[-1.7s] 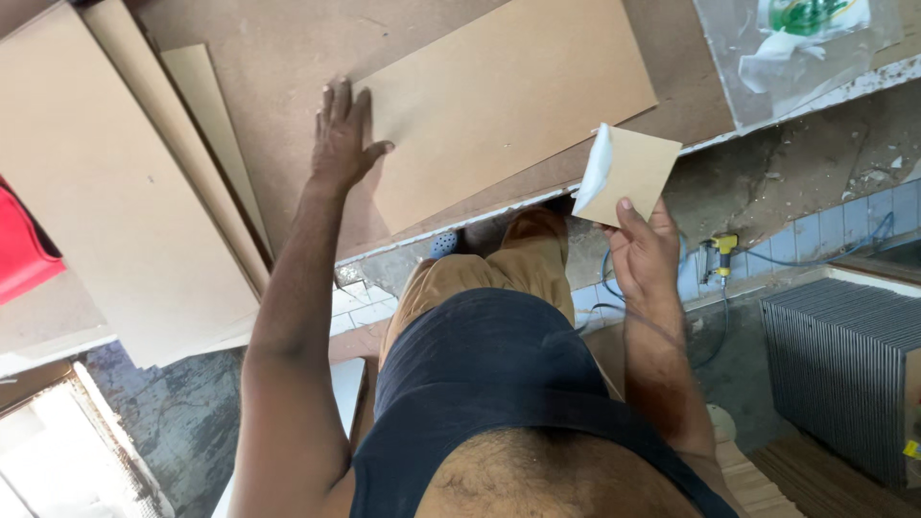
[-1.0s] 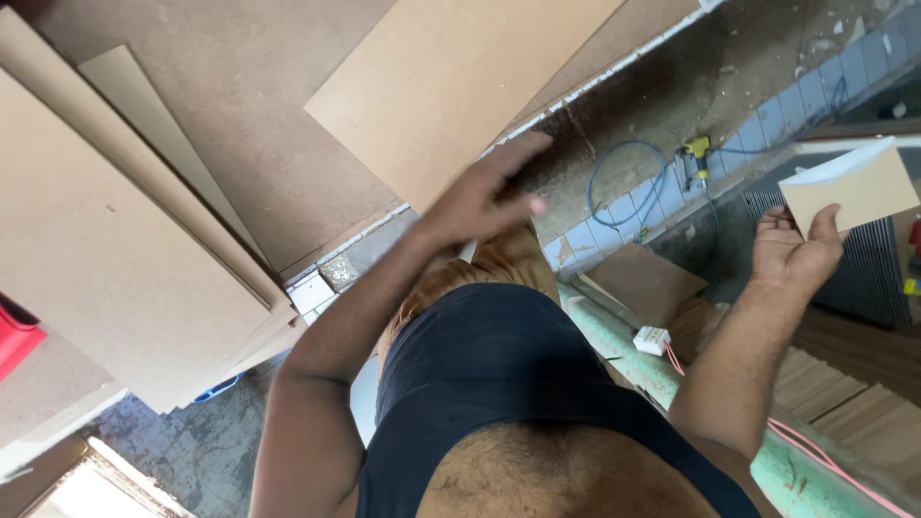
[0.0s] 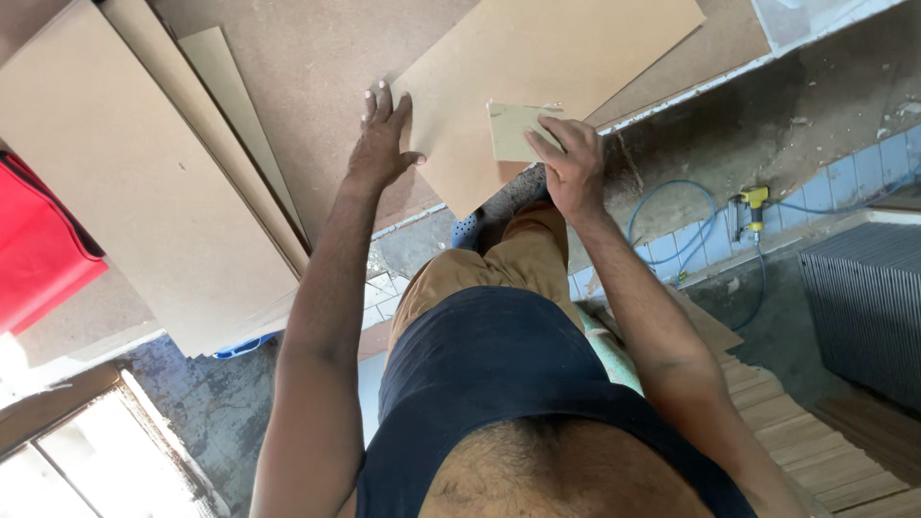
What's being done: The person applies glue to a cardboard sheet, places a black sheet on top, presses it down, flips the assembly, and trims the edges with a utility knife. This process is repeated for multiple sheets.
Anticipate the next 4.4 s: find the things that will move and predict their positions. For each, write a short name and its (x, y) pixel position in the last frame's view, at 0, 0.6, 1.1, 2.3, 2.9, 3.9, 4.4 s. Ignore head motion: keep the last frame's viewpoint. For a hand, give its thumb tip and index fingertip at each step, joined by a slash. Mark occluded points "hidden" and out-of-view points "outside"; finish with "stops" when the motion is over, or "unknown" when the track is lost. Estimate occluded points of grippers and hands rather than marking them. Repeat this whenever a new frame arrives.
rectangular brown cardboard sheet: (532, 65) (539, 62) (539, 62) (488, 50) (505, 44) (505, 44) (546, 71)
small cardboard glue spreader: (524, 132) (532, 113) (519, 106) (647, 113) (550, 185) (541, 176) (706, 97)
left hand: (423, 166)/(406, 95) (434, 156)/(413, 101) (396, 318)/(399, 305) (470, 148)/(450, 155) (463, 109)/(447, 45) (470, 137)/(452, 79) (419, 122)/(393, 88)
right hand: (549, 150)/(533, 134) (545, 145)/(541, 123) (542, 132)/(531, 108) (647, 131)/(643, 121) (555, 200)/(566, 175) (567, 186)/(563, 184) (720, 105)/(716, 95)

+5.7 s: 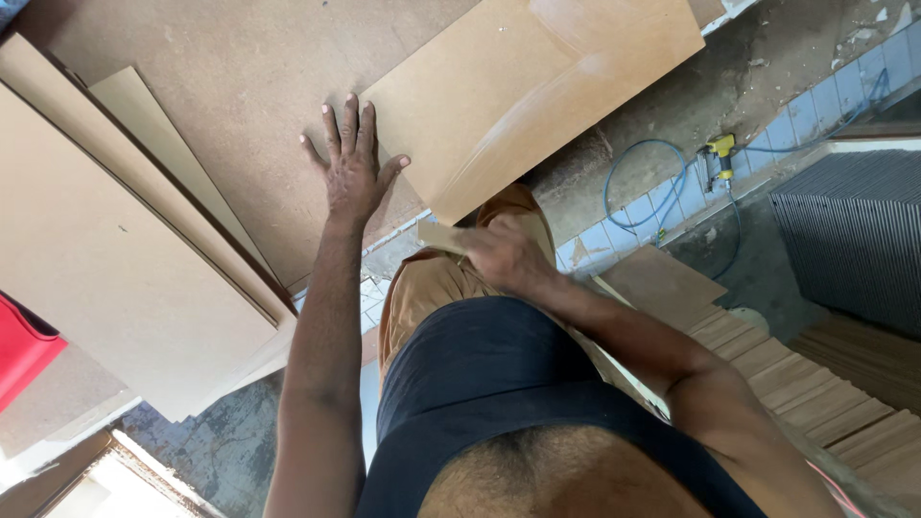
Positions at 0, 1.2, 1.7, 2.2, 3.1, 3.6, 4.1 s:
rectangular brown cardboard sheet: (530, 79) (530, 79) (536, 78) (372, 27) (468, 100) (468, 100) (512, 125)
small cardboard glue spreader: (445, 237) (559, 109) (531, 179) (523, 122) (508, 166) (448, 227) (640, 156)
left hand: (413, 163)/(367, 105) (415, 168)/(376, 111) (415, 151)/(376, 104) (411, 202)/(392, 221) (430, 181)/(407, 132) (422, 174)/(411, 136) (469, 218)/(422, 175)
right hand: (474, 231)/(467, 218) (555, 139)/(555, 125) (545, 189)/(532, 182) (544, 144)/(532, 135) (521, 199)/(516, 187) (484, 233)/(478, 226) (651, 168)/(644, 157)

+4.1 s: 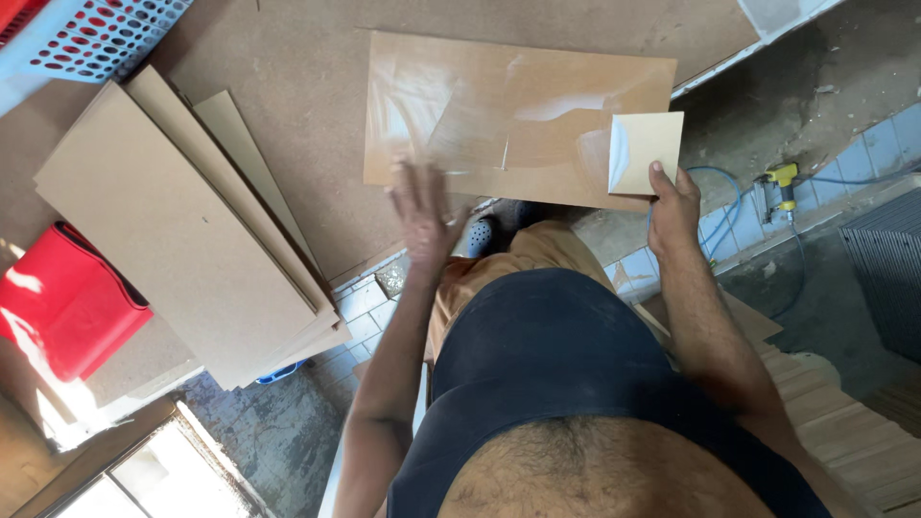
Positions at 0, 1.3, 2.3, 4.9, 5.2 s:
rectangular brown cardboard sheet: (518, 121) (524, 140) (521, 142) (443, 125) (443, 125)
small cardboard glue spreader: (645, 152) (531, 231) (599, 214) (718, 28) (718, 28)
left hand: (478, 209)/(433, 165) (447, 258)/(403, 229) (449, 257)/(401, 230) unknown
right hand: (655, 164)/(650, 154) (552, 241)/(548, 235) (605, 192)/(600, 190) (556, 57)/(573, 29) outside

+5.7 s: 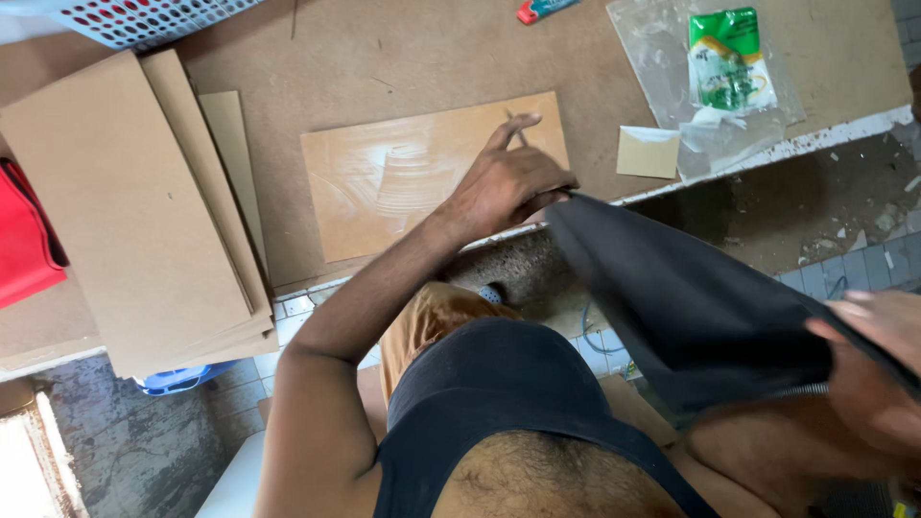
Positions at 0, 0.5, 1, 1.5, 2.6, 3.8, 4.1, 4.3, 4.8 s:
black sheet: (691, 309) (590, 330) (490, 303) (471, 225) (450, 169) (455, 168) (453, 168) (456, 166) (462, 177)
left hand: (564, 197)/(574, 182) (485, 291)/(480, 281) (364, 300)/(359, 294) (334, 214)/(335, 214) (328, 152)/(326, 155) (325, 158)/(324, 162) (326, 159)/(317, 161) (339, 165)/(316, 165) (354, 256)/(351, 262)
right hand: (768, 297)/(779, 281) (712, 273)/(712, 268) (592, 245)/(594, 240) (588, 172)/(587, 171) (560, 121)/(566, 124) (553, 117)/(563, 121) (553, 119)/(562, 121) (559, 125)/(572, 124) (579, 210)/(588, 208)

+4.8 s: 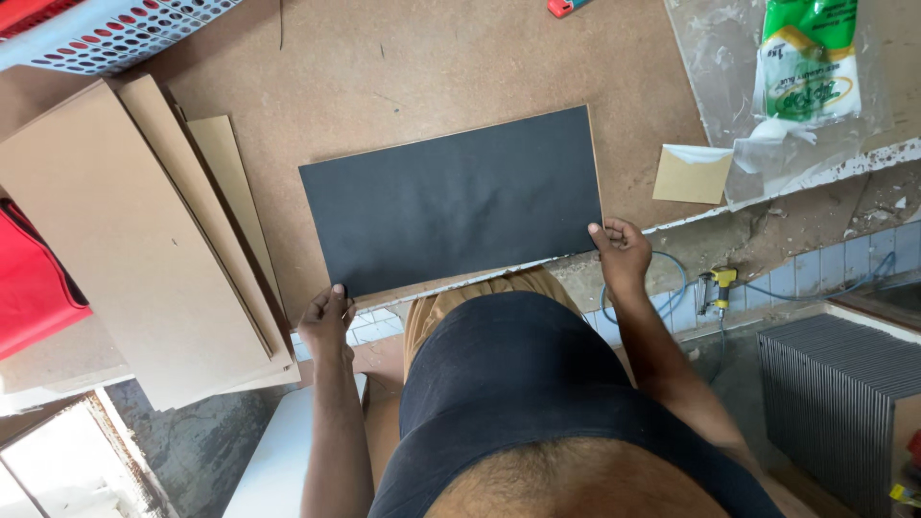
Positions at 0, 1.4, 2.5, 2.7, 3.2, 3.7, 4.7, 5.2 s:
black sheet: (455, 200) (457, 201) (460, 184) (455, 185) (456, 169) stops
left hand: (340, 286)/(338, 288) (332, 289)/(334, 294) (314, 179)/(309, 183) (316, 176)/(297, 180) (382, 193)/(358, 163) (386, 191)/(356, 160) (537, 220)/(511, 166) (388, 229)/(344, 191)
right hand: (591, 225)/(602, 219) (594, 224)/(596, 216) (589, 124)/(595, 130) (584, 124)/(603, 121) (377, 250)/(380, 175) (516, 141)/(576, 92) (549, 173)/(612, 137) (558, 168)/(624, 134)

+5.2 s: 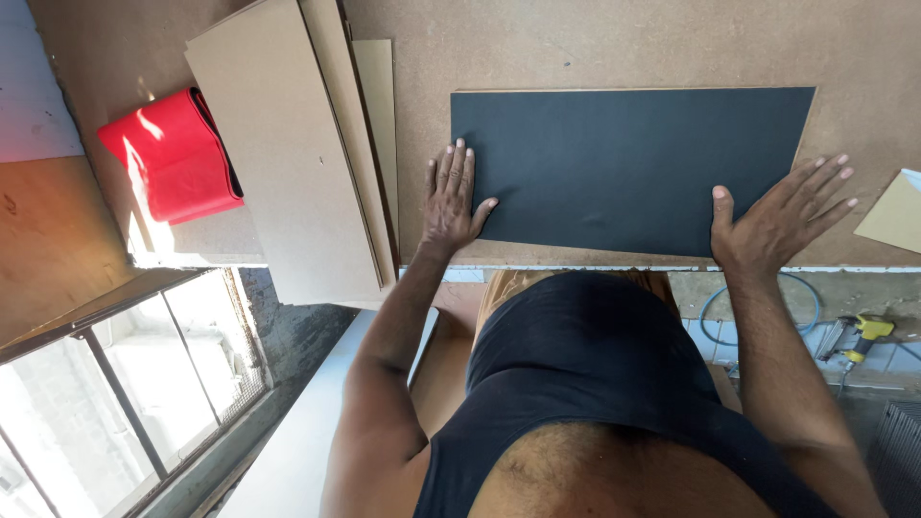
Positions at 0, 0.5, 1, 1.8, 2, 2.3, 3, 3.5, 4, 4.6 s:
black sheet: (616, 170) (616, 170) (616, 170) (616, 170) (616, 170) (626, 171) (483, 171) hidden hidden hidden
teal and red utility knife: outside outside outside outside outside outside outside (793, 31) (712, 55) (701, 65)
left hand: (501, 198)/(468, 148) (571, 167)/(556, 110) (504, 155)/(463, 103) (523, 199)/(483, 156) (518, 198)/(479, 154) (467, 192)/(427, 176) (438, 247)/(402, 221) (629, 204)/(658, 170) (662, 140)/(691, 28) (653, 143)/(687, 32)
right hand: (717, 183)/(819, 162) (554, 183)/(590, 106) (689, 128)/(779, 72) (564, 214)/(603, 148) (681, 199)/(761, 149) (720, 197)/(788, 169) (742, 45)/(779, 18) (811, 56)/(850, 21) (736, 60)/(768, 12) (722, 62)/(740, 16)

